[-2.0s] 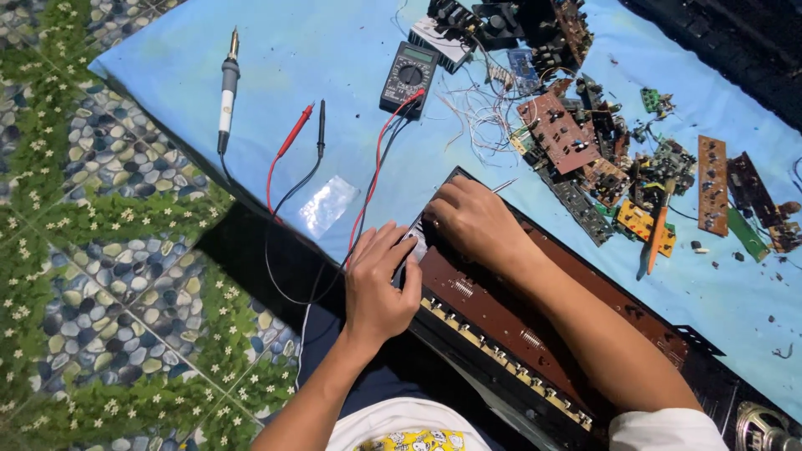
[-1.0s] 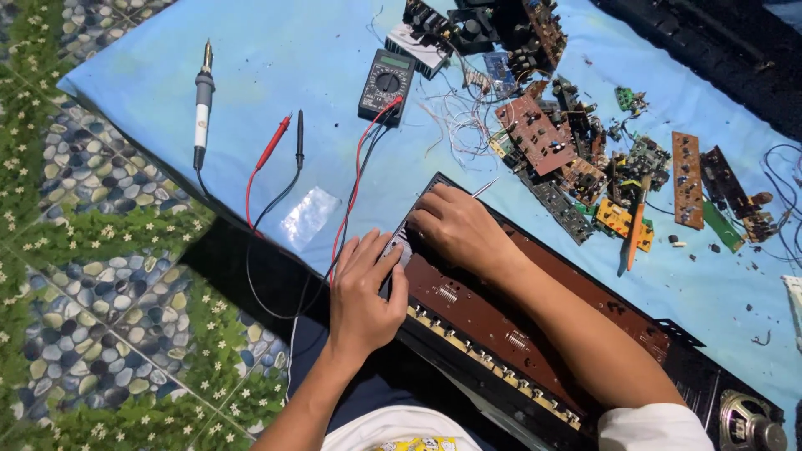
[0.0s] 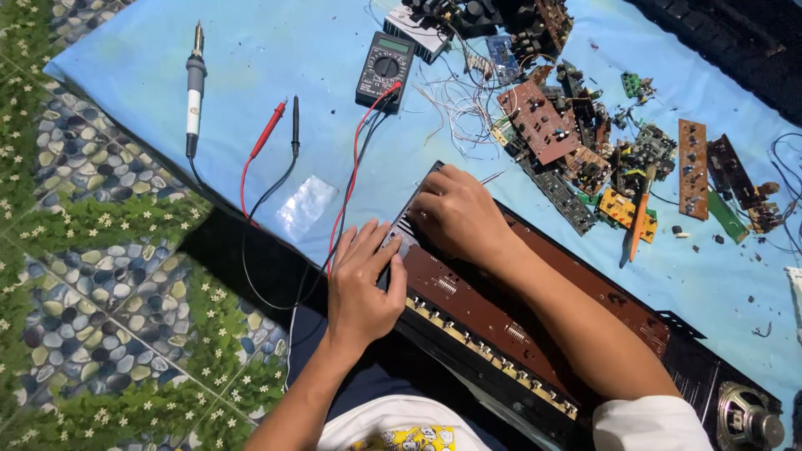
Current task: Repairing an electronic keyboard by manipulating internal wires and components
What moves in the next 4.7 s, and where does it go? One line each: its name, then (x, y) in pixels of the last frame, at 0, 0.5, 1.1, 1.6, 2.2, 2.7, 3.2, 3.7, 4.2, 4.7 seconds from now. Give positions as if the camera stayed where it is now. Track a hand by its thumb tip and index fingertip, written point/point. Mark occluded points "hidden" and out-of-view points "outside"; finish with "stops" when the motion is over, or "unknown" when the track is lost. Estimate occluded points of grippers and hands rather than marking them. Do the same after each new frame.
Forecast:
small metal screwdriver: (489, 179) (486, 179) (490, 177) (497, 151) (445, 183) (435, 189) (437, 188) (436, 189) hidden hidden
left hand: (397, 254)/(401, 235) (397, 256)/(401, 237) (398, 255)/(401, 236) (397, 257)/(399, 231) (407, 259)/(404, 218) stops
right hand: (419, 212)/(420, 211) (410, 207)/(417, 206) (410, 213)/(418, 207) (466, 152)/(473, 151) (429, 197)/(428, 182) (421, 200)/(420, 187) (422, 200)/(420, 187) (422, 200)/(422, 185) (396, 203)/(386, 168) (401, 198)/(403, 181)

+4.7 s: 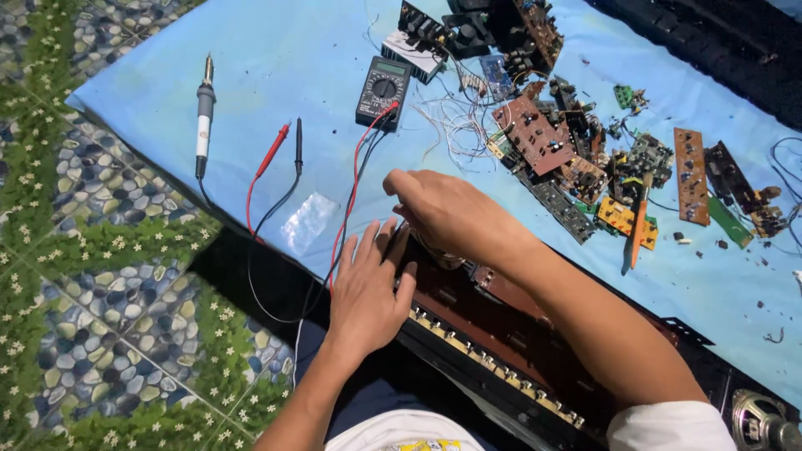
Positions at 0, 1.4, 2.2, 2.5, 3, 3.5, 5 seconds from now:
small metal screwdriver: hidden hidden hidden (427, 181) (367, 65) (337, 125) (498, 214)
left hand: (410, 272)/(406, 232) (410, 269)/(395, 231) (411, 264)/(390, 227) (409, 264)/(389, 227) (404, 273)/(384, 229) stops
right hand: (398, 209)/(398, 192) (419, 205)/(409, 192) (431, 209)/(418, 194) (408, 197)/(404, 155) (349, 71)/(344, 82) (343, 135)/(347, 131) (472, 229)/(470, 220)

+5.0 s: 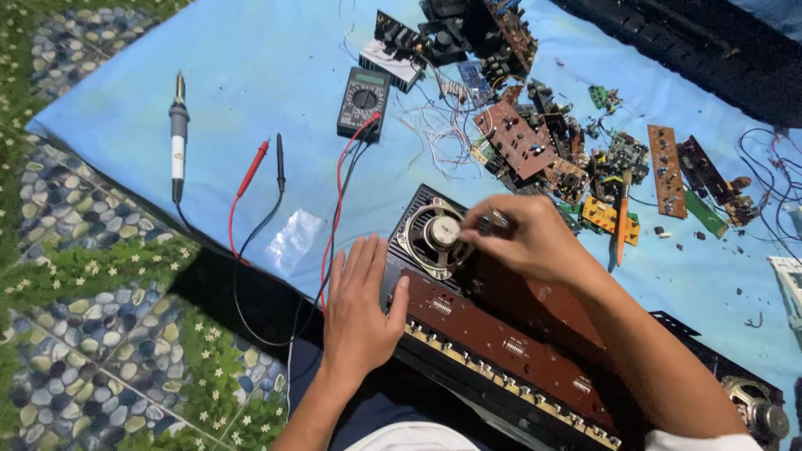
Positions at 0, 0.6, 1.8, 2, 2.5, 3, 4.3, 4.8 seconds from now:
small metal screwdriver: (494, 220) (478, 272) (469, 286) (468, 287) (468, 283) (471, 283) (466, 292) (465, 284)
left hand: (404, 283)/(380, 242) (409, 279)/(389, 242) (410, 280)/(389, 241) (411, 280)/(390, 242) (409, 279)/(390, 241) (409, 280)/(391, 242) (405, 285)/(405, 254) (429, 276)/(428, 259)
right hand: (468, 235)/(465, 226) (460, 282)/(452, 274) (461, 282)/(448, 272) (462, 281)/(451, 271) (451, 284)/(446, 280) (450, 282)/(445, 277) (468, 297)/(443, 282) (461, 291)/(442, 279)

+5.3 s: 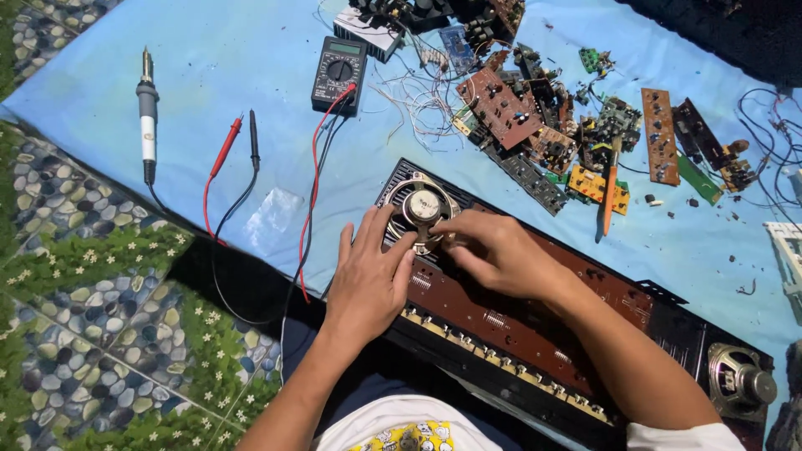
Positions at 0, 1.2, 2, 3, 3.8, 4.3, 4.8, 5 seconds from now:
small metal screwdriver: (449, 239) (469, 210) (465, 210) (467, 216) (436, 240) (436, 243) stops
right hand: (457, 250)/(436, 227) (449, 217)/(444, 211) (446, 219)/(441, 212) (447, 223)/(443, 215) (446, 246)/(441, 235) (449, 249)/(444, 247) (443, 246)/(451, 247) (447, 239)/(457, 242)

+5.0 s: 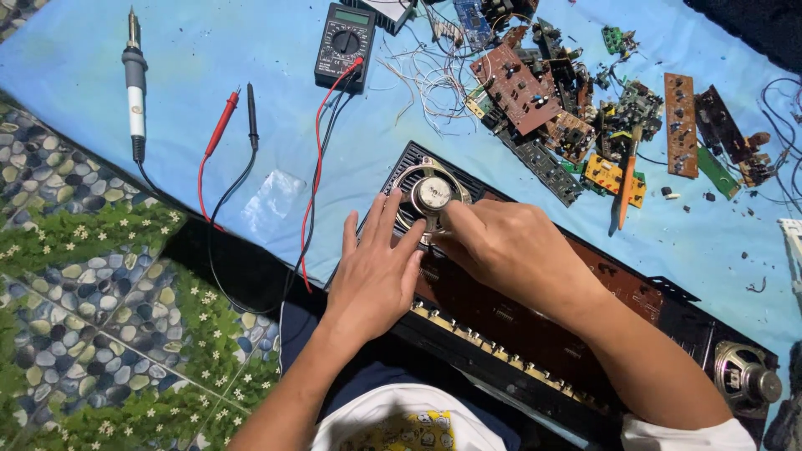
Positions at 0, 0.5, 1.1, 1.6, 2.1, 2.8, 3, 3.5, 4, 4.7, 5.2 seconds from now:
small metal screwdriver: (440, 231) (436, 229) (433, 221) (432, 222) (439, 226) (435, 225) (457, 223) (574, 151) (557, 145) (510, 136) (502, 149)
left hand: (418, 254)/(422, 224) (416, 253)/(420, 223) (413, 250)/(419, 221) (415, 249)/(419, 220) (414, 250)/(419, 222) (414, 250)/(417, 222) (412, 247)/(416, 218) (329, 250)/(302, 205) (321, 264)/(307, 235) (376, 291)/(364, 244) (386, 295)/(384, 246)
right hand: (458, 227)/(468, 230) (454, 228)/(453, 218) (450, 225)/(453, 217) (454, 227)/(457, 220) (455, 246)/(446, 222) (445, 236)/(447, 227) (456, 232)/(463, 219) (581, 160)/(584, 148) (575, 166)/(572, 152) (531, 155)/(532, 138) (521, 166)/(522, 154)

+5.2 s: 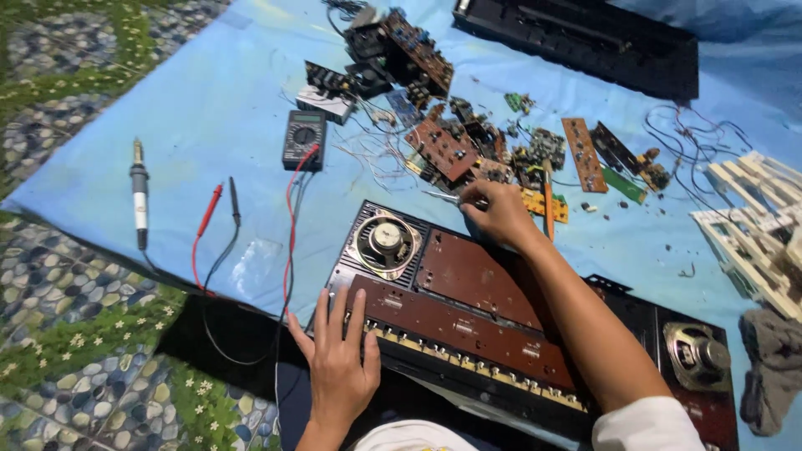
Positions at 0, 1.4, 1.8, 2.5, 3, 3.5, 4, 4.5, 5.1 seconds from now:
small metal screwdriver: (451, 198) hidden hidden (451, 223) stops
short thin wire: hidden (383, 181) (408, 233) (417, 266) (413, 277) (411, 280) stops
left hand: (372, 336)/(362, 292) (341, 298)/(314, 261) (406, 246)/(401, 225) (362, 283)/(373, 271) (384, 293)/(379, 265) (385, 296)/(380, 280) (383, 297)/(380, 281) (384, 298)/(381, 282) (395, 303)/(401, 269)
right hand: (467, 208)/(465, 199) (386, 182)/(385, 180) (423, 234)/(422, 235) (457, 268)/(458, 267) (422, 281)/(426, 275) (422, 280)/(426, 277) (424, 279)/(429, 278) (420, 281)/(422, 278) (417, 285)/(417, 280)

